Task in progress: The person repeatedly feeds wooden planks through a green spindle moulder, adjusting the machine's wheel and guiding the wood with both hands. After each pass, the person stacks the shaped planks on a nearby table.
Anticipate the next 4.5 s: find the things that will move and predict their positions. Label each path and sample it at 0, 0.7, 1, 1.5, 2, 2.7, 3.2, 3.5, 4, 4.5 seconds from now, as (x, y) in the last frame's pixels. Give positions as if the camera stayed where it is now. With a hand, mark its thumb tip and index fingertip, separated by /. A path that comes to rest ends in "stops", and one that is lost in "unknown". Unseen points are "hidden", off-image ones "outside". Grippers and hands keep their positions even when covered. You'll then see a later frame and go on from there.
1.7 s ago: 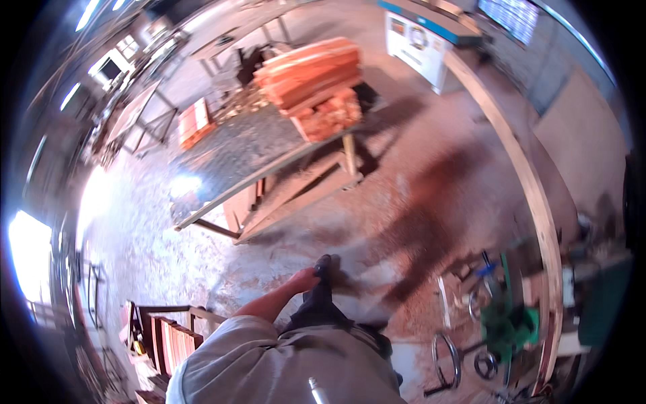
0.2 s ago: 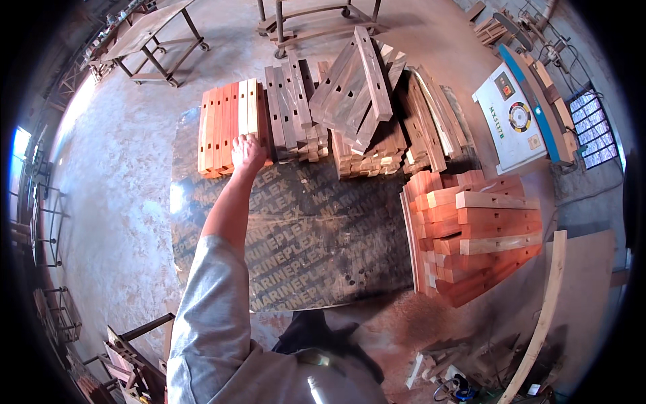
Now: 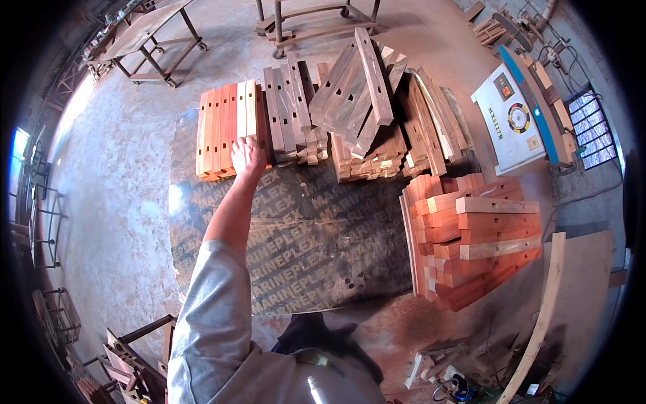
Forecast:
pale wooden plank: (251, 108) (257, 139) (269, 196) (461, 336) (524, 359) (501, 396) (493, 398) (490, 402) stops
left hand: (260, 148)/(249, 141) (268, 174)/(261, 173) (277, 224)/(283, 217) (474, 341)/(481, 324) (546, 348)/(543, 344) (513, 382)/(510, 381) (503, 385)/(502, 384) (501, 390)/(499, 388) (500, 390)/(496, 389) (496, 389)/(495, 387)
right hand: (393, 389)/(390, 388) (384, 398)/(385, 394) (394, 393)/(393, 393) outside outside outside outside outside outside outside

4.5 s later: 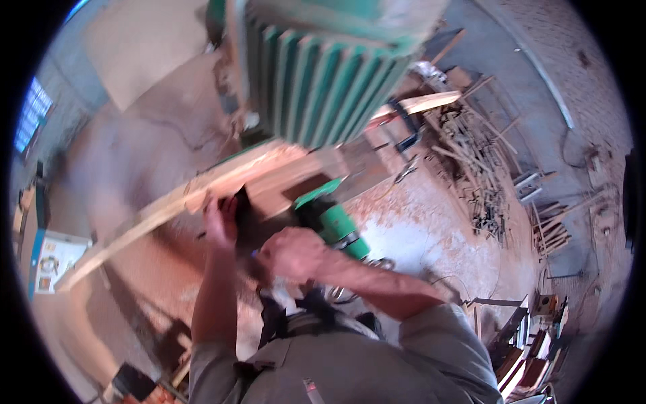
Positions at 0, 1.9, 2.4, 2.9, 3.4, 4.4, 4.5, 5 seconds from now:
dark metal clamp lever: hidden (307, 247) (307, 247) (307, 247) (307, 247) (307, 247) (307, 247) (379, 211)
green feed lever with white grip: hidden (535, 67) (535, 105) (529, 155) (492, 181) outside stops
right hand: (260, 258)/(274, 257) (623, 174)/(613, 166) (601, 217)/(590, 199) (556, 252)/(548, 237) (505, 265)/(505, 252) (533, 53)/(510, 34) (409, 143)/(390, 118) (398, 183)/(394, 185)

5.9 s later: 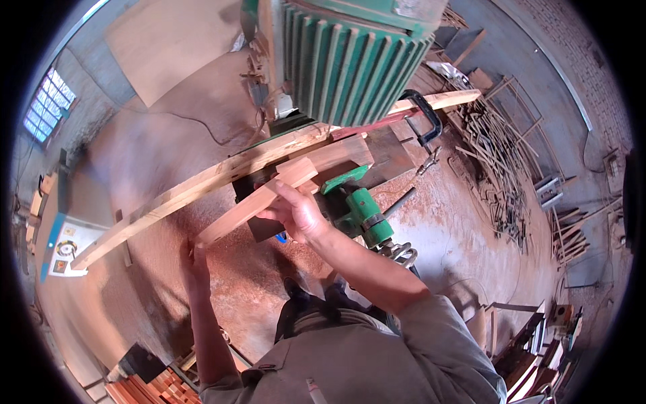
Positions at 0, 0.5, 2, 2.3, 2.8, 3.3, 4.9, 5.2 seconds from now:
pale wooden plank: (255, 202) (247, 172) (270, 162) (278, 157) (270, 165) (271, 162) (269, 163) (273, 159)
green feed lever with white grip: outside outside outside outside (508, 13) (534, 66) (518, 77) outside
left hand: (200, 244)/(198, 238) (190, 200)/(197, 194) (220, 181)/(228, 182) (224, 178)/(235, 179) (219, 183)/(229, 186) (218, 181)/(228, 184) (221, 181)/(224, 186) (224, 180)/(229, 182)
right hand: (280, 179)/(268, 179) (282, 191)/(275, 193) (402, 129)/(400, 127) unknown

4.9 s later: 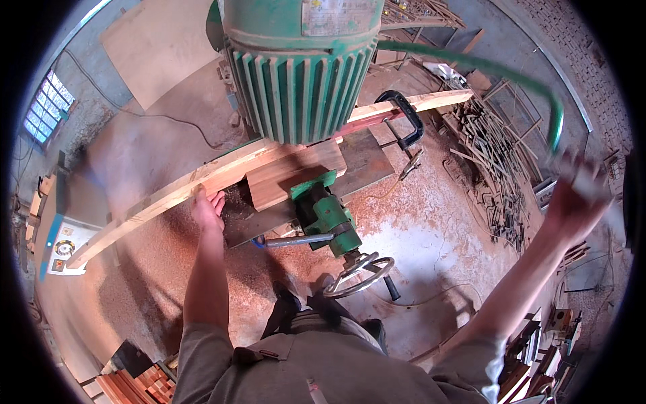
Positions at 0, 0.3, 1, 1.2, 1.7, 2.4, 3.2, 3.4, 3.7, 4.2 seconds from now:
pale wooden plank: (247, 168) (251, 164) (238, 170) (192, 186) (321, 237) outside outside stops
green feed lever with white grip: (510, 74) outside stops
left hand: (200, 186)/(205, 190) (203, 185)/(209, 186) (180, 199)/(188, 198) (158, 231)/(165, 226) (225, 280)/(240, 260) (414, 373)/(422, 367) (394, 373)/(396, 363) (399, 382)/(402, 372) (395, 380)/(398, 371) (384, 384)/(386, 373)

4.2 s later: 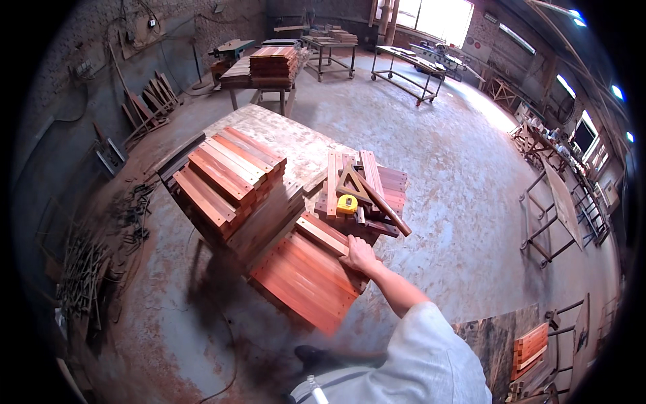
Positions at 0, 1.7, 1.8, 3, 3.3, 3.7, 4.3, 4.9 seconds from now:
pale wooden plank: (533, 357) (533, 357) (532, 359) outside hidden hidden hidden hidden
left hand: outside (506, 373)/(514, 365) (508, 370)/(517, 362) outside outside unknown
right hand: (341, 257)/(352, 239) outside outside outside outside unknown

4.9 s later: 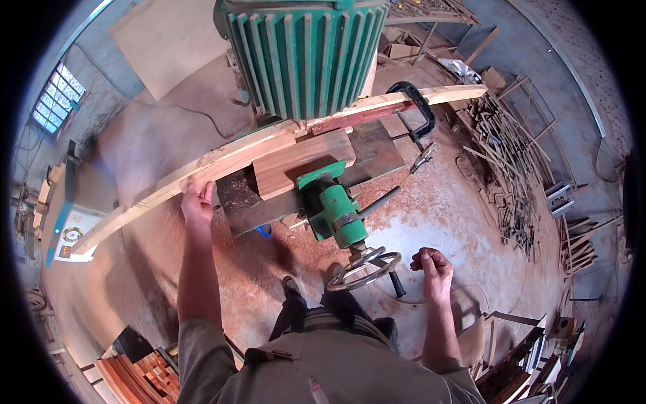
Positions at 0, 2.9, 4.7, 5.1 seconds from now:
pale wooden plank: (240, 160) (254, 154) (256, 152) (252, 157)
green feed lever with white grip: hidden (526, 37) outside outside
left hand: (190, 179)/(194, 176) (212, 170)/(214, 171) (226, 167)/(230, 167) (220, 170)/(224, 171)

